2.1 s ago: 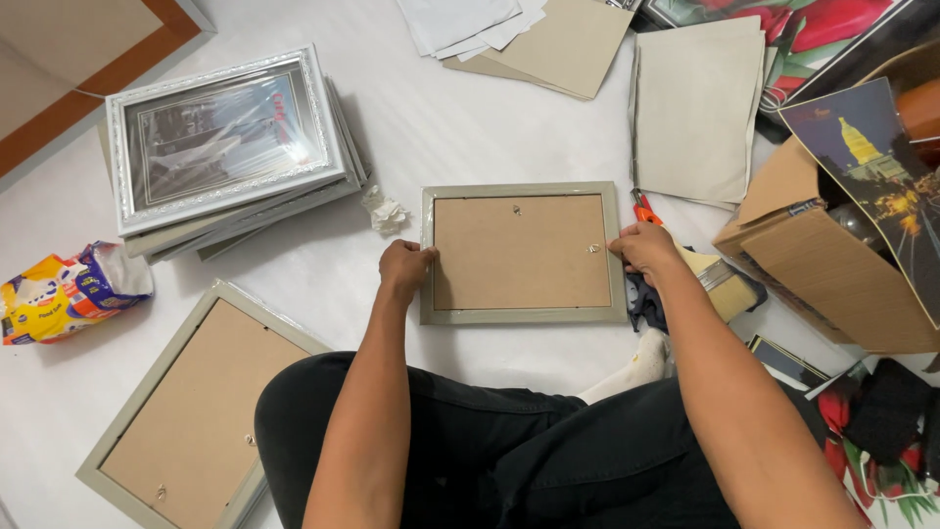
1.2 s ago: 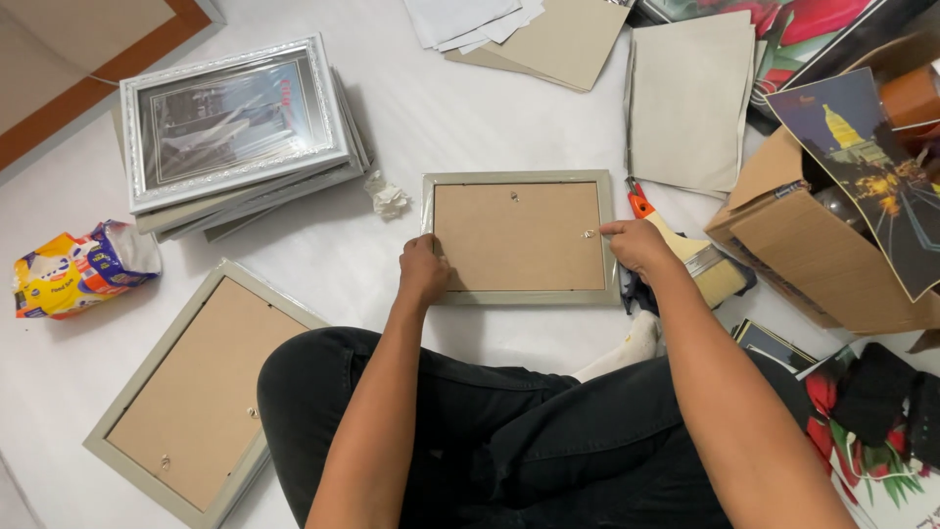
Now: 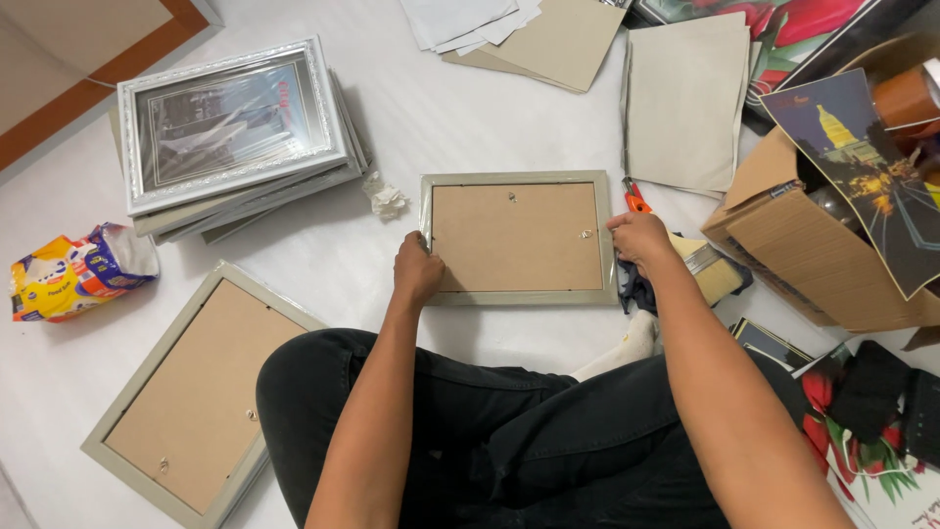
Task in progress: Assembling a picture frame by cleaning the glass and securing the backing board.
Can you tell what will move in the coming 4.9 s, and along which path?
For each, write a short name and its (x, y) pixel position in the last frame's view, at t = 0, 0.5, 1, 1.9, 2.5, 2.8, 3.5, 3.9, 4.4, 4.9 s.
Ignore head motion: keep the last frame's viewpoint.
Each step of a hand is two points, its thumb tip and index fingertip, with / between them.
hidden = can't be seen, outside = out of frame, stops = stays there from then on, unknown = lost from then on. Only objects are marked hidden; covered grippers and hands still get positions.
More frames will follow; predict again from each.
silver picture frame with domed building print: (517, 237) (517, 241) (517, 210) (523, 167) (382, 145) (118, 297) (184, 384) (223, 381) stops
left hand: (433, 257)/(418, 237) (433, 242)/(417, 239) (407, 217)/(402, 211) (363, 193)/(387, 171) (218, 254)/(213, 202) (8, 451)/outside (120, 509)/(93, 487) (162, 492)/(138, 479) (157, 489)/(133, 479) (170, 489)/(157, 480)
right hand: (619, 239)/(609, 221) (611, 228)/(618, 226) (631, 198)/(620, 189) (683, 168)/(659, 137) (566, 161)/(531, 99) (288, 236)/(253, 188) (286, 298)/(276, 281) (311, 302)/(303, 282) (304, 301)/(298, 278) (312, 318)/(296, 277)

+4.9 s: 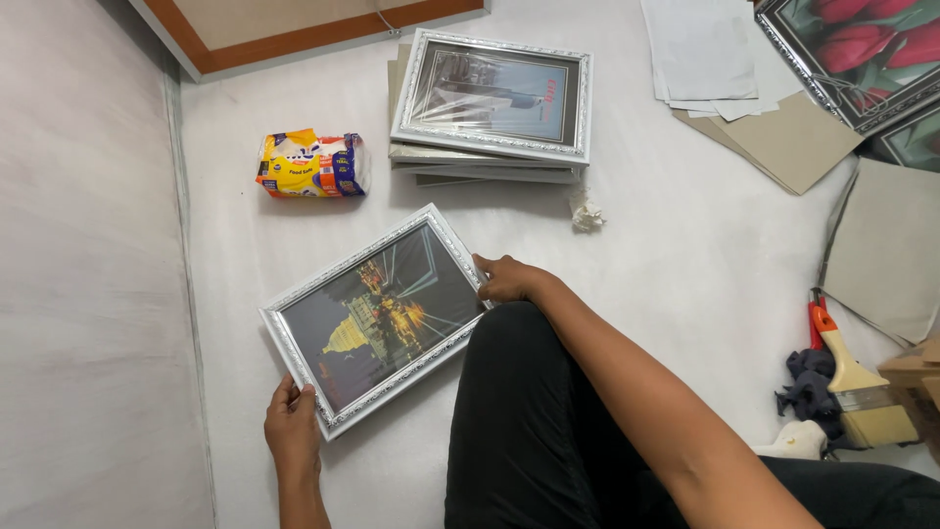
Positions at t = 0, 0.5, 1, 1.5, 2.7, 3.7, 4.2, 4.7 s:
silver picture frame with domed building print: (382, 319) (394, 293) stops
silver picture frame with City skyscraper print: (493, 96) (493, 96) (493, 96) (522, 87) (672, 69) (893, 209) (832, 225) (821, 227)
dark gray cloth: (809, 389) (809, 389) (809, 389) (809, 389) (809, 389) (809, 389) (809, 389) (848, 406)
paintbrush with orange-tipped handle: (856, 382) (856, 382) (856, 382) (856, 382) (856, 382) (856, 382) (856, 382) (904, 410)
left hand: (308, 390)/(294, 376) (406, 288)/(372, 264) (603, 127)/(585, 137) (557, 135)/(541, 160) (624, 154)/(604, 150) (689, 272)/(694, 258) (726, 217)/(718, 200) (725, 231)/(718, 209)
right hand: (483, 300)/(473, 257) (626, 297)/(616, 285) (737, 279)/(721, 268) (741, 290)/(724, 280) (830, 272)/(832, 259) (896, 275)/(882, 261) (814, 280)/(797, 275) (840, 400)/(835, 395)

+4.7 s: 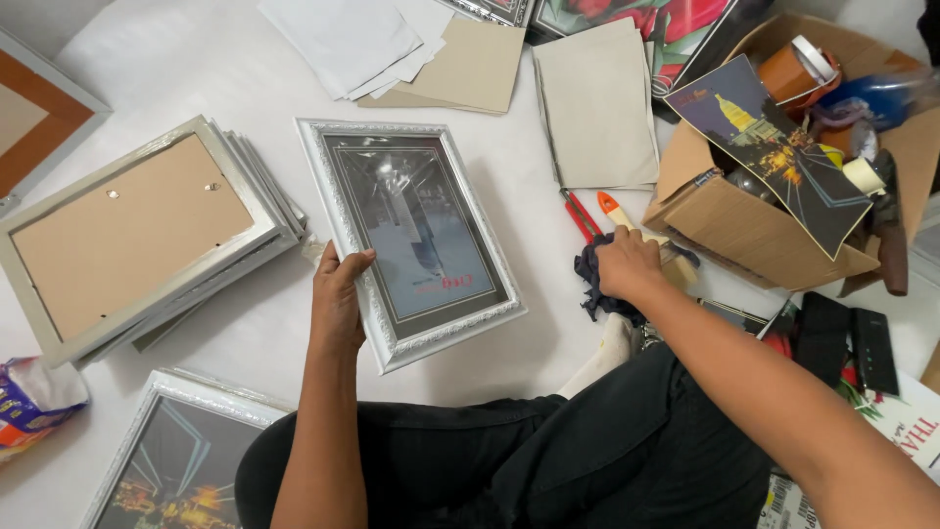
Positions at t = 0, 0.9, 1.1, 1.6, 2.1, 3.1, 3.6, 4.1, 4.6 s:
silver picture frame with City skyscraper print: (407, 235) (368, 211) (387, 203) (387, 190) (429, 213) (471, 269) (447, 211) (471, 230) (488, 256)
dark gray cloth: (605, 279) (472, 232) (412, 251) (481, 247) (502, 228) (555, 207) (525, 174) (518, 164) (528, 193)
paintbrush with orange-tipped handle: (646, 245) (599, 200) stops
left hand: (375, 256)/(361, 233) (368, 234)/(359, 234) (370, 235)/(364, 230) (368, 229)/(362, 225) (390, 234)/(387, 228) (304, 267)/(383, 251) (390, 256)/(396, 236) (437, 291)/(432, 267) (436, 312)/(435, 284)
right hand: (607, 268)/(606, 261) (501, 197)/(495, 182) (437, 297)/(426, 260) (486, 226)/(490, 205) (531, 179)/(524, 161) (543, 173)/(569, 182) (524, 187)/(535, 155) (536, 165)/(545, 127) (556, 164)/(564, 138)

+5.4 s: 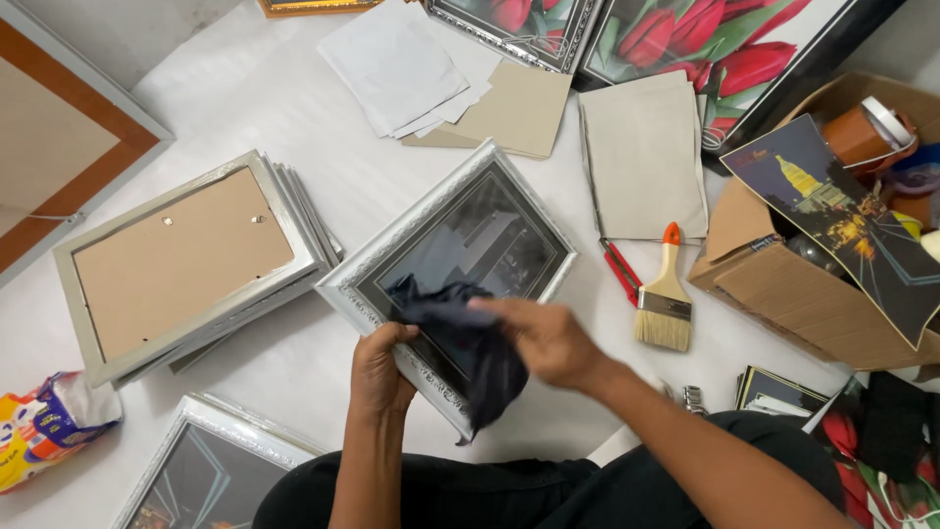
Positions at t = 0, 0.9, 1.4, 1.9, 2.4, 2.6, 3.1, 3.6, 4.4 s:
silver picture frame with City skyscraper print: (455, 279) (444, 279) (480, 291) (514, 319) (531, 329) (505, 304) (495, 316) (452, 293) (518, 319)
dark gray cloth: (470, 338) (419, 341) (455, 309) (541, 241) (591, 209) (449, 286) (596, 205) (521, 260) (475, 264)
left hand: (408, 345)/(400, 310) (394, 335)/(395, 334) (434, 341)/(429, 307) (455, 328)/(466, 316) (464, 330)/(472, 319) (441, 324)/(449, 305) (421, 336)/(431, 316) (367, 313)/(399, 301) (437, 334)/(455, 315)
right hand: (506, 324)/(476, 309) (445, 427)/(430, 379) (448, 389)/(456, 321) (497, 291)/(522, 246) (559, 254)/(586, 216) (450, 369)/(448, 316) (581, 221)/(587, 198) (510, 311)/(510, 271) (485, 329)/(480, 286)

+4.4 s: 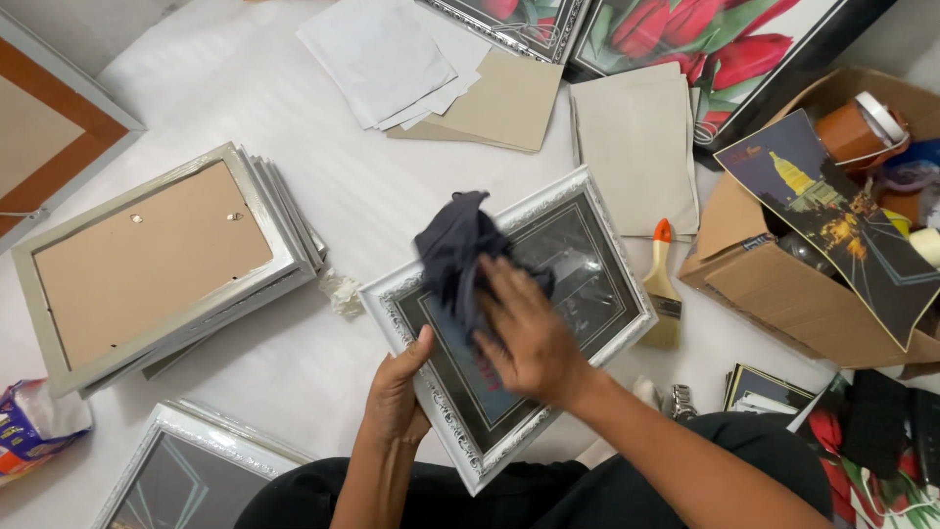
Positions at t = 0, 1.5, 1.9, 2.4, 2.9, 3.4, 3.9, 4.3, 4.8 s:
silver picture frame with City skyscraper print: (510, 319) (513, 306) (472, 312) (495, 329) (481, 351) stops
dark gray cloth: (464, 264) (620, 208) (579, 237) (570, 286) (540, 312) (605, 238) stops
red utility knife: (603, 282) (603, 282) (603, 282) (603, 282) (603, 282) (603, 282) (589, 273) (585, 271) (548, 285)
left hand: (425, 336)/(443, 316) (362, 373)/(304, 262) (329, 317)/(316, 271) (412, 334)/(373, 295) (401, 343)/(366, 326) (396, 337)/(367, 322) (404, 338)/(373, 333) (424, 339)/(389, 315) (467, 361)/(437, 309)
right hand: (474, 332)/(470, 287) (680, 236)/(644, 220) (623, 289)/(597, 212) (584, 307)/(572, 274) (561, 333)/(552, 312) (597, 246)/(663, 205) (595, 284)/(608, 257) (599, 283)/(609, 268) (571, 292)/(565, 272)

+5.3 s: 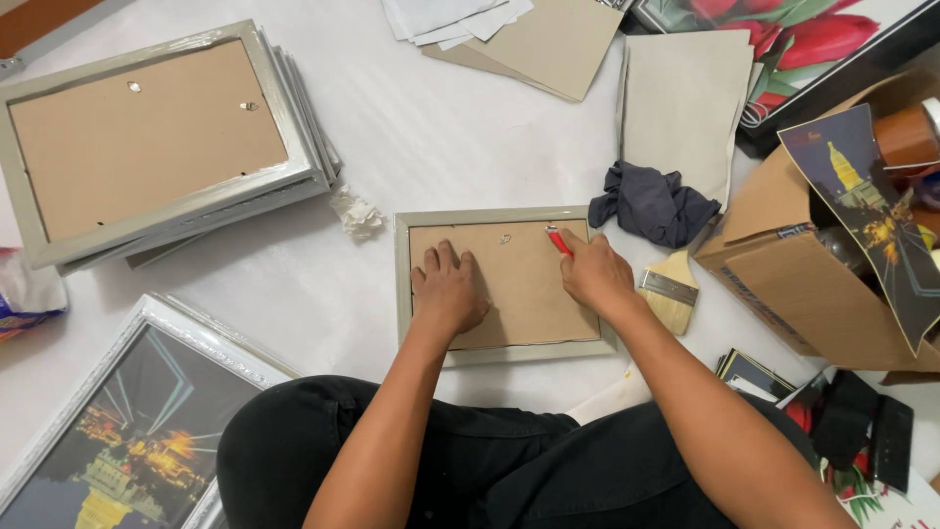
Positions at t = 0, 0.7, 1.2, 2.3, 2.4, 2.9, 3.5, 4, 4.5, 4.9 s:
red utility knife: (560, 241) (548, 241) (456, 262) (594, 257) (598, 278) (599, 383) (384, 286) (366, 382) (419, 392) (555, 370)
left hand: (485, 306)/(463, 254) (437, 272)/(414, 238) (421, 270)/(386, 249) (426, 273)/(393, 251) (425, 272)/(390, 253) (403, 279)/(380, 245) (394, 280)/(393, 270) (404, 285)/(398, 265) (409, 300)/(393, 257) (405, 304)/(390, 261)
right hand: (567, 256)/(563, 235) (560, 240)/(547, 225) (471, 268)/(467, 247) (600, 259)/(594, 258) (605, 280)/(603, 290) (613, 347)/(616, 368) (431, 274)/(422, 242) (423, 359)/(419, 336) (492, 362)/(451, 350) (622, 341)/(572, 336)

